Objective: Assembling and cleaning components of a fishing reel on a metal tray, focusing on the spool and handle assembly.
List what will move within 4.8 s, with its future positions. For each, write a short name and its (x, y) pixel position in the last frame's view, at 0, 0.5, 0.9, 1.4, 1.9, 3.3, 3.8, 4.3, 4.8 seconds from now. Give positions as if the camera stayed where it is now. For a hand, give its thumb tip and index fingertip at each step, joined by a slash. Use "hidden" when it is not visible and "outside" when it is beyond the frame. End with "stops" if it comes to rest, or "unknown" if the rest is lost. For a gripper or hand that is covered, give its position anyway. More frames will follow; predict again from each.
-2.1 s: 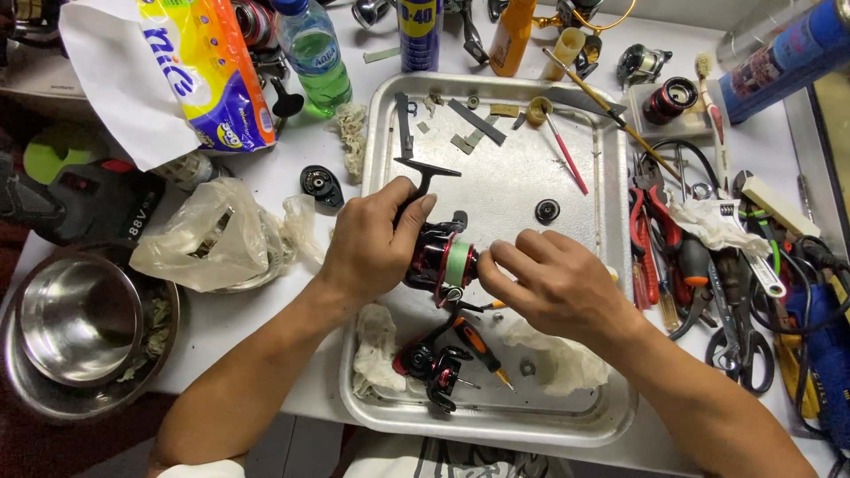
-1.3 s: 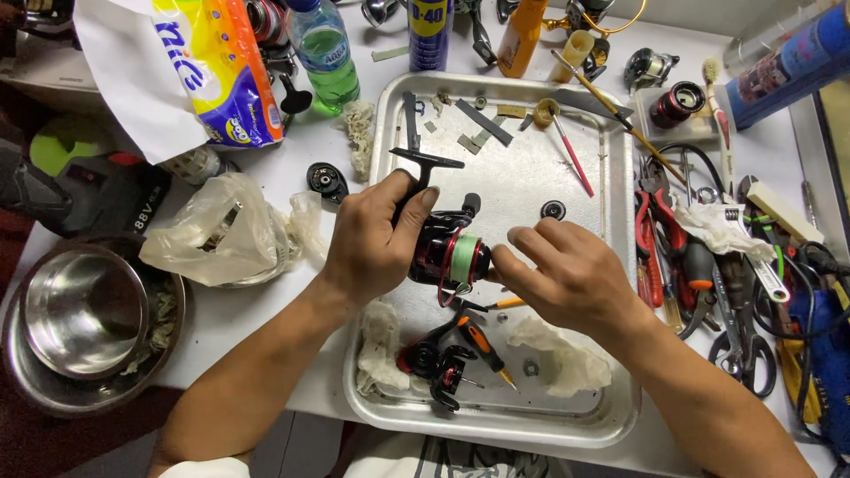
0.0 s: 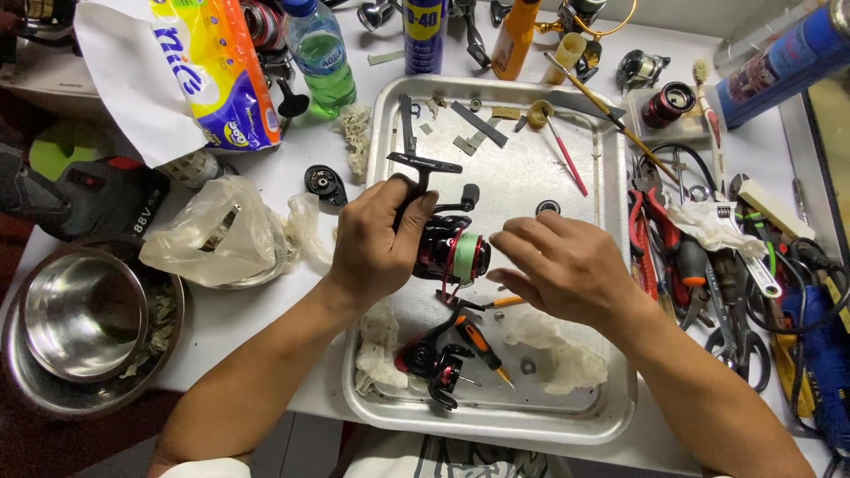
black and red spinning reel with green line: (444, 248) (448, 246) (448, 248) (456, 254) (457, 258) (458, 258) (453, 254) (450, 252) (458, 260)
left hand: (427, 195)/(419, 216) (428, 201)/(423, 216) (426, 198)/(424, 220) (446, 228)/(429, 234) (446, 219)/(431, 228) (445, 224)/(431, 230) (440, 224)/(428, 230) (434, 223)/(422, 229) (447, 230)/(431, 236)
right hand: (491, 264)/(494, 240) (493, 250)/(488, 268) (493, 270)/(498, 245) (484, 288)/(490, 241) (477, 298)/(487, 274) (477, 287)/(486, 256) (487, 275)/(494, 244) (500, 259)/(491, 259) (474, 289)/(488, 251)

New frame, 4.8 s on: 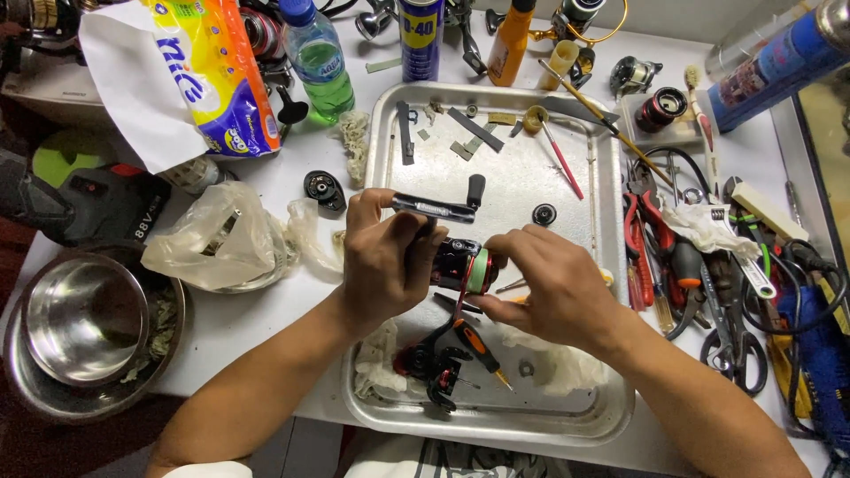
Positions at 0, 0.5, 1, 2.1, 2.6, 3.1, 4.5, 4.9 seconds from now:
black and red spinning reel with green line: (454, 263) (453, 261) (452, 258) (450, 259) (453, 261) (448, 257) (436, 251) (440, 255)
left hand: (442, 233)/(428, 240) (436, 234)/(424, 240) (436, 229)/(422, 237) (438, 226)/(422, 233) (442, 234)/(427, 238) (433, 233)/(420, 242) (407, 215)/(399, 230) (414, 219)/(406, 232)
right hand: (470, 291)/(483, 254) (473, 294)/(485, 266) (483, 269)/(488, 262) (475, 274)/(481, 246) (478, 277)/(484, 274) (486, 271)/(491, 270) (500, 282)/(498, 210) (500, 274)/(497, 231)

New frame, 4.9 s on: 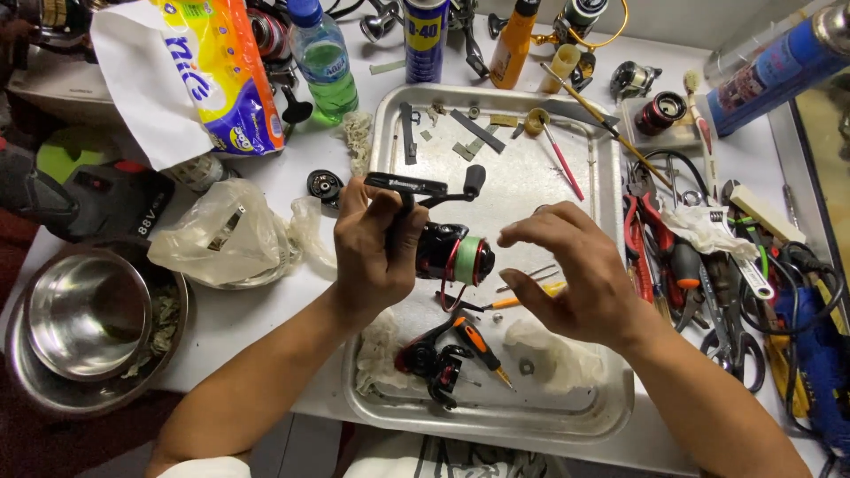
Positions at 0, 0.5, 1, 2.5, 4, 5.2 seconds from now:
black and red spinning reel with green line: (444, 251) (447, 253) (450, 252) (470, 201) (510, 118) (531, 72)
crumpled white tissue: (560, 361) (560, 361) (560, 361) (524, 202) (610, 73) (580, 91)
left hand: (419, 214)/(410, 227) (429, 225)/(416, 237) (430, 218)/(417, 229) (461, 139)/(462, 172) (467, 81)/(485, 92) (506, 100)/(484, 35)
right hand: (503, 269)/(500, 227) (495, 261)/(488, 281) (477, 285)/(483, 239) (534, 205)/(510, 170) (567, 132)/(583, 112) (510, 181)/(561, 107)

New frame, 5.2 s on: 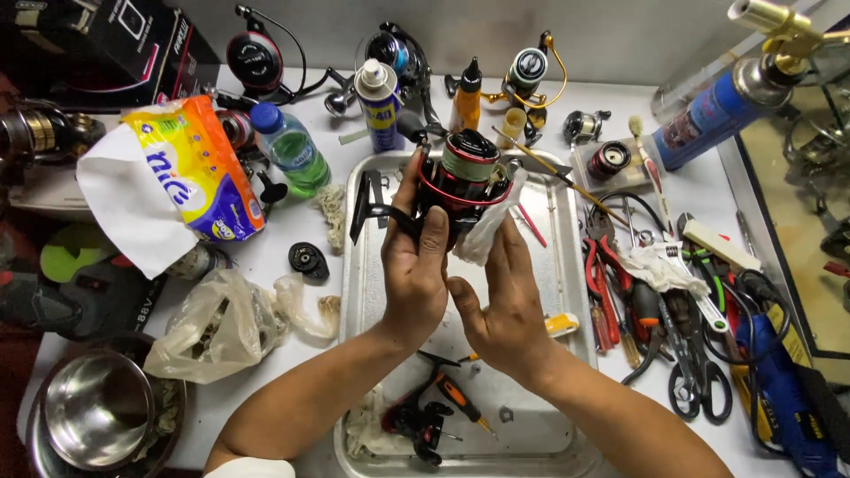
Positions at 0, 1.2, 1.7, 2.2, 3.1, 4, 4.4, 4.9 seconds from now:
black and red spinning reel with green line: (458, 186) (467, 214) (466, 197) (472, 214) (440, 218) (447, 216) (449, 212) (454, 225)
crumpled white tissue: (489, 223) (496, 225) (509, 247) (544, 213) (524, 225) (482, 261) (489, 254) (506, 370)
left hand: (438, 214)/(415, 157) (482, 237)/(471, 178) (451, 211)/(453, 164) (444, 205)/(474, 182) (401, 188)/(458, 185) (405, 194)/(470, 195) (399, 188)/(470, 193) (435, 194)/(476, 210)
right hand: (453, 279)/(489, 212) (489, 276)/(516, 247) (515, 260)/(529, 248) (576, 225)/(563, 175) (511, 251)/(515, 229) (456, 250)/(449, 240) (461, 255)/(466, 253) (527, 277)/(537, 261)

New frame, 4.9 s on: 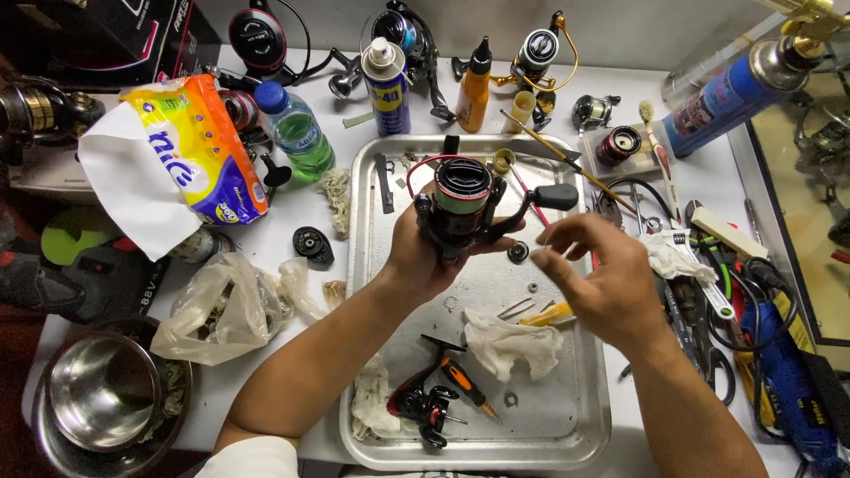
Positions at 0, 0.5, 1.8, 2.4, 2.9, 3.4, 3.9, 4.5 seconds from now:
black and red spinning reel with green line: (460, 206) (475, 225) (434, 211) (454, 213) (449, 219) (448, 248) (463, 258) (456, 251)
left hand: (441, 174)/(482, 190) (460, 177)/(499, 178) (428, 180)/(472, 159) (444, 185)/(463, 168) (443, 153)/(470, 174) (434, 155)/(446, 197) (452, 172)/(460, 209) (449, 176)/(453, 204)
right hand: (533, 258)/(544, 243) (557, 199)/(545, 198) (512, 303)/(507, 275) (501, 293)/(489, 284) (505, 293)/(495, 293) (503, 304)/(493, 300) (509, 236)/(509, 260) (529, 348)/(537, 329)

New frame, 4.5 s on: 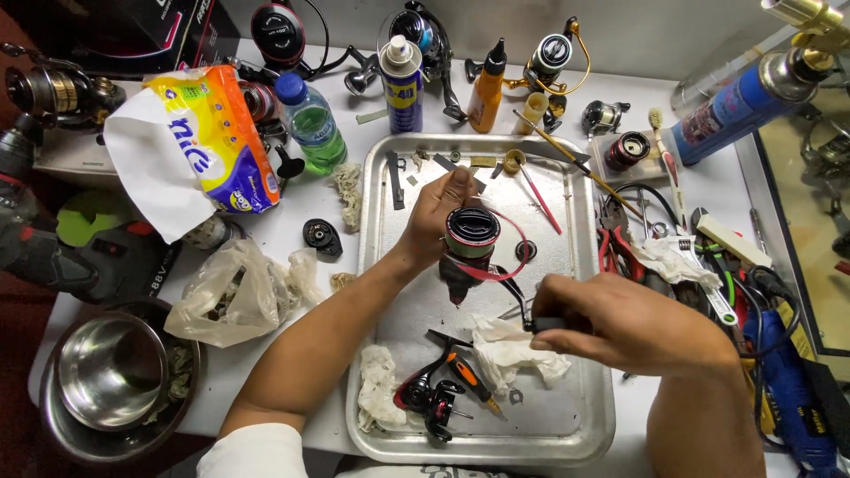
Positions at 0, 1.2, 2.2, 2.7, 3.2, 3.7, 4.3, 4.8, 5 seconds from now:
black and red spinning reel with green line: (469, 248) (457, 239) (463, 244) (464, 237) (460, 236) (462, 231) (453, 216) (481, 215) (501, 213)
left hand: (465, 174)/(467, 203) (463, 168)/(469, 198) (468, 175)/(472, 208) (461, 179)/(469, 205) (459, 167)/(462, 201) (459, 171)/(459, 203) (447, 161)/(458, 199) (427, 166)/(446, 198) (433, 171)/(449, 201)
right hand: (539, 346)/(547, 327) (529, 338)/(522, 318) (541, 378)/(534, 339) (595, 243)/(592, 234) (592, 249)/(595, 236) (588, 248)/(589, 242) (498, 321)/(499, 255) (482, 259)/(514, 248) (499, 256)/(529, 241)

